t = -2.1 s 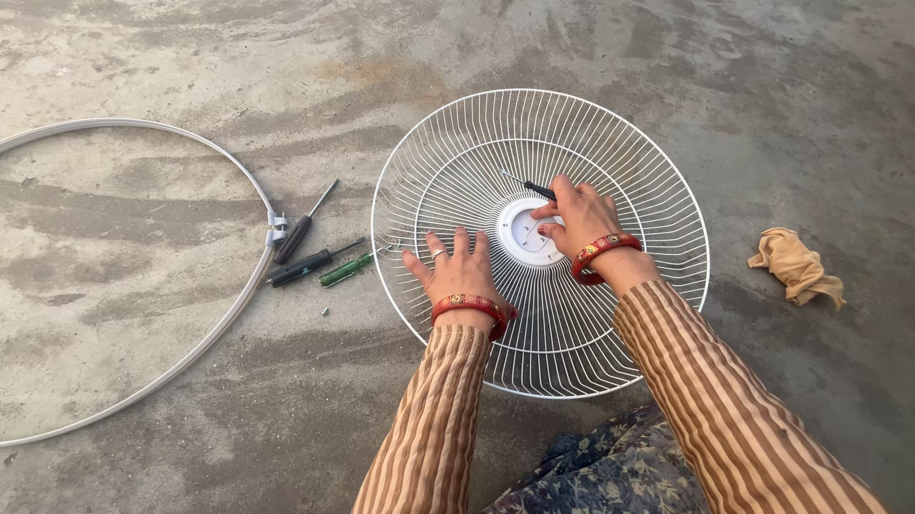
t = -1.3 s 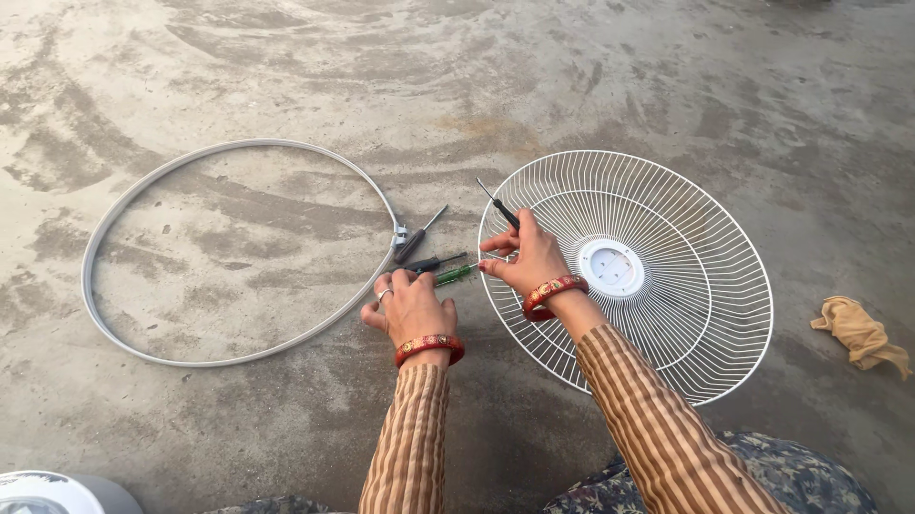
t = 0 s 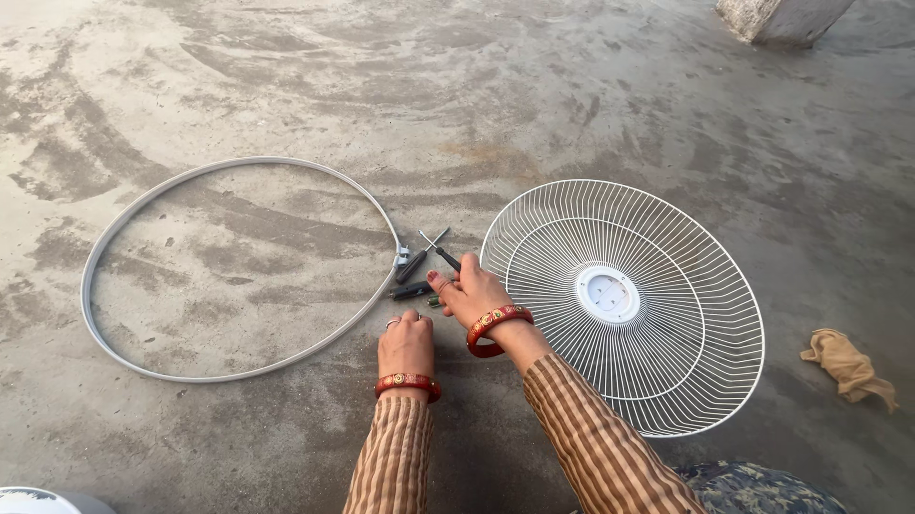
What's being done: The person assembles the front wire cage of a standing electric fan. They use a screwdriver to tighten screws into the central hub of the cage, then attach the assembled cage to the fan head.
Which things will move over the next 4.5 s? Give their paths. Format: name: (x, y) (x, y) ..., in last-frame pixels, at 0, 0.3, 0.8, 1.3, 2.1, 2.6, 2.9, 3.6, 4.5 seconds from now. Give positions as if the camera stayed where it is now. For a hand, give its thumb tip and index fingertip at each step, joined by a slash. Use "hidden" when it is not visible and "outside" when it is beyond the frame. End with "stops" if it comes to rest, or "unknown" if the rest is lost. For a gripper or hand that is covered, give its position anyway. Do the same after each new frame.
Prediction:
small black precision screwdriver: (445, 256) (455, 255) (464, 243) (620, 253) (656, 260) (646, 268) stops
left hand: (421, 329)/(425, 328) (418, 332)/(420, 326) (421, 313)/(426, 299) (570, 289)/(570, 273) (618, 308)/(622, 308) (618, 310)/(623, 306) (612, 309)/(621, 312) (606, 317)/(613, 318) (604, 319)/(608, 318)
right hand: (431, 272)/(457, 278) (443, 273)/(467, 282) (479, 241)/(472, 254) (638, 255)/(618, 271) (671, 260)/(651, 278) (656, 265)/(650, 283) stops

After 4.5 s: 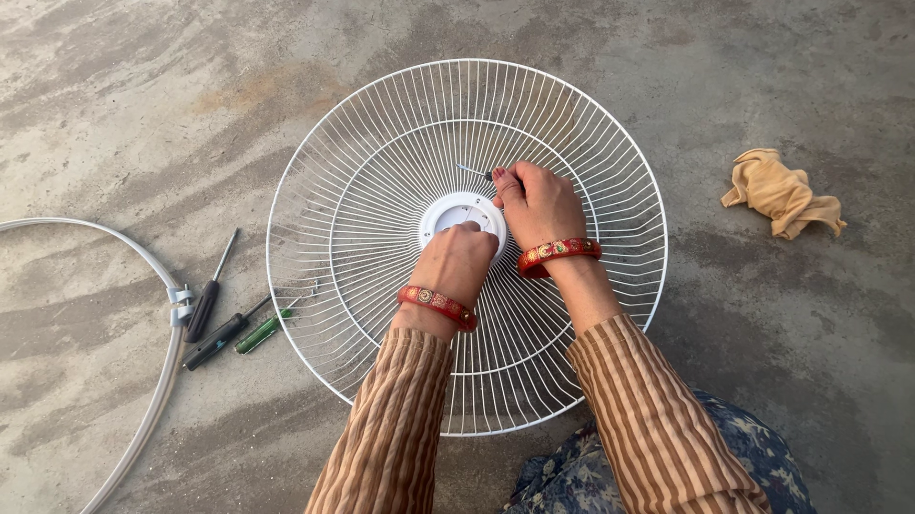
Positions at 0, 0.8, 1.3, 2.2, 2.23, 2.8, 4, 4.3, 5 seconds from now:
small black precision screwdriver: (489, 176) (488, 176) (488, 177) (511, 181) (509, 182) (489, 200) (482, 209) (485, 205) (492, 200)
left hand: (473, 260)/(479, 256) (472, 262)/(477, 253) (478, 254)/(483, 251) (474, 260)/(477, 226) (475, 259)/(477, 225) (476, 252)/(467, 219) (483, 260)/(458, 219) (483, 259)/(461, 223) (481, 262)/(469, 241)
right hand: (497, 171)/(501, 191) (496, 170)/(500, 191) (497, 170)/(502, 192) (502, 211)/(516, 212) (501, 218)/(513, 213) (485, 242)/(502, 224) (488, 248)/(494, 228) (495, 242)/(497, 226) (499, 247)/(504, 220)

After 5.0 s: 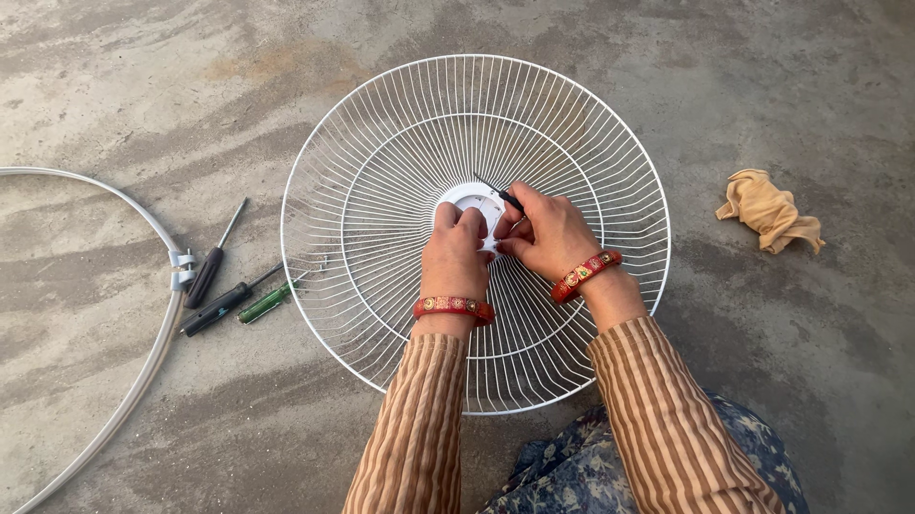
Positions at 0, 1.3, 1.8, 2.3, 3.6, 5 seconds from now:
small black precision screwdriver: (505, 196) (539, 183) (533, 183) (534, 182) (558, 160) (548, 166)
left hand: (485, 255)/(477, 233) (486, 228)/(488, 219) (493, 235)/(494, 221) (492, 230)/(491, 223) (484, 239)/(480, 240) (480, 243)/(487, 242)
right hand: (505, 242)/(514, 216) (513, 221)/(531, 207) (505, 222)/(521, 207) (506, 217)/(522, 206) (521, 195)/(538, 184) (515, 203)/(532, 193)

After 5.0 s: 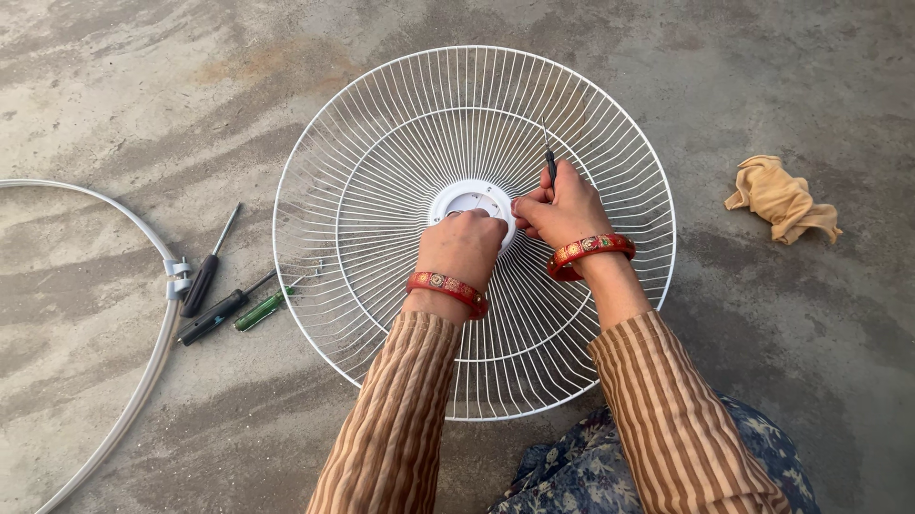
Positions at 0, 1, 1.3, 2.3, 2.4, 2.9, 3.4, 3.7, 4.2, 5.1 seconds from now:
small black precision screwdriver: (550, 160) (550, 159) (551, 149) (547, 142) stops
left hand: (484, 242)/(491, 241) (475, 192)/(485, 189) (475, 182)/(486, 180) (479, 192)/(487, 189) (477, 197)/(483, 191) (476, 196)/(492, 189) (480, 194)/(492, 184) (478, 194)/(498, 185) (493, 182)/(482, 178) (477, 190)/(485, 185)
right hand: (517, 200)/(535, 190) (523, 203)/(540, 189) (524, 191)/(543, 180) (522, 187)/(540, 170) stops

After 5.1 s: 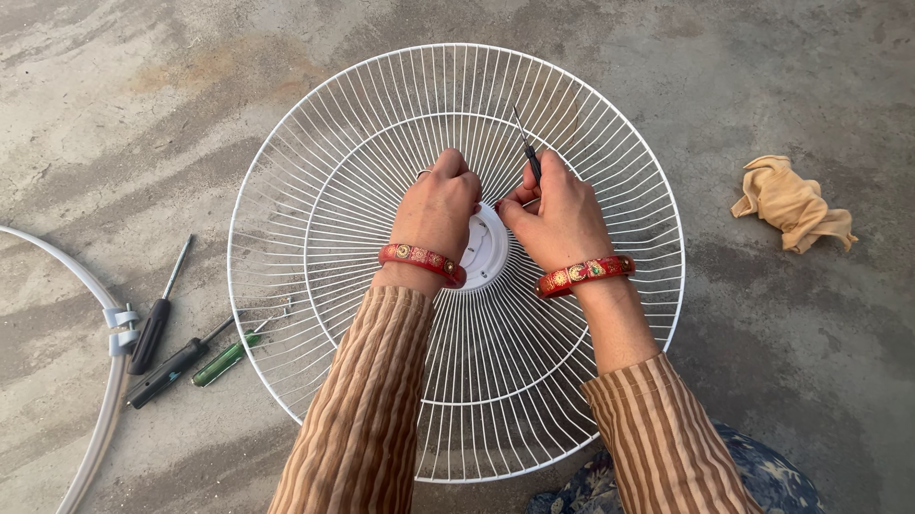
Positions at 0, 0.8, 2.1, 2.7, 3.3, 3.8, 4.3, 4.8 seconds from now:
left hand: (462, 205)/(470, 200) (463, 206)/(470, 197) (474, 201)/(476, 200) (467, 205)/(471, 201) (481, 201)/(471, 198) (474, 206)/(465, 202) stops

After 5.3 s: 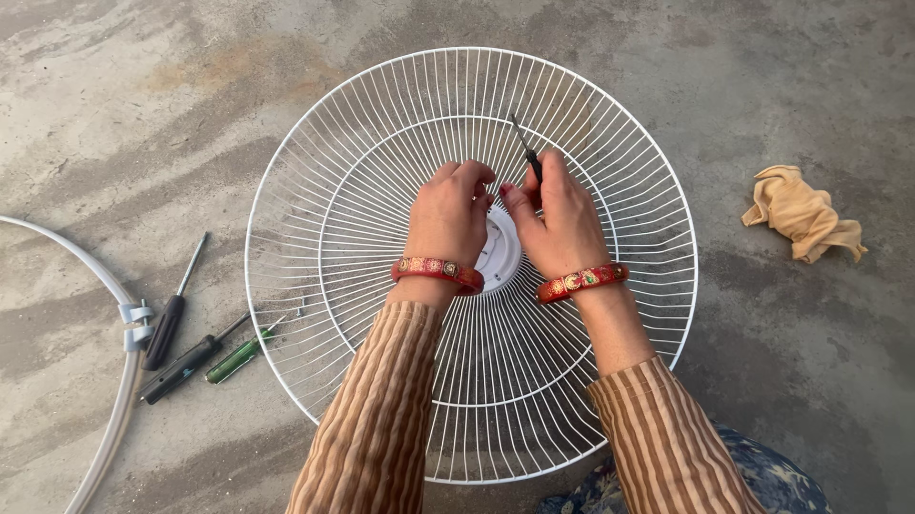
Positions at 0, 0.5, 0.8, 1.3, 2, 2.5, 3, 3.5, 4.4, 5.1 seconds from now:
small black precision screwdriver: (532, 157) (561, 183) (541, 194) (541, 194) hidden hidden hidden hidden hidden hidden
left hand: (483, 197)/(488, 180) (509, 209)/(510, 191) (513, 187)/(520, 192) (500, 179)/(503, 166) (481, 218)/(480, 194) (510, 294)/(460, 214) stops
right hand: (512, 191)/(533, 189) (555, 193)/(571, 163) (560, 194)/(567, 164) (542, 187)/(541, 161) (513, 195)/(509, 193) (489, 214)/(477, 206) (478, 202)/(466, 183) (489, 197)/(480, 182) (493, 200)/(483, 197) (486, 205)/(486, 199)

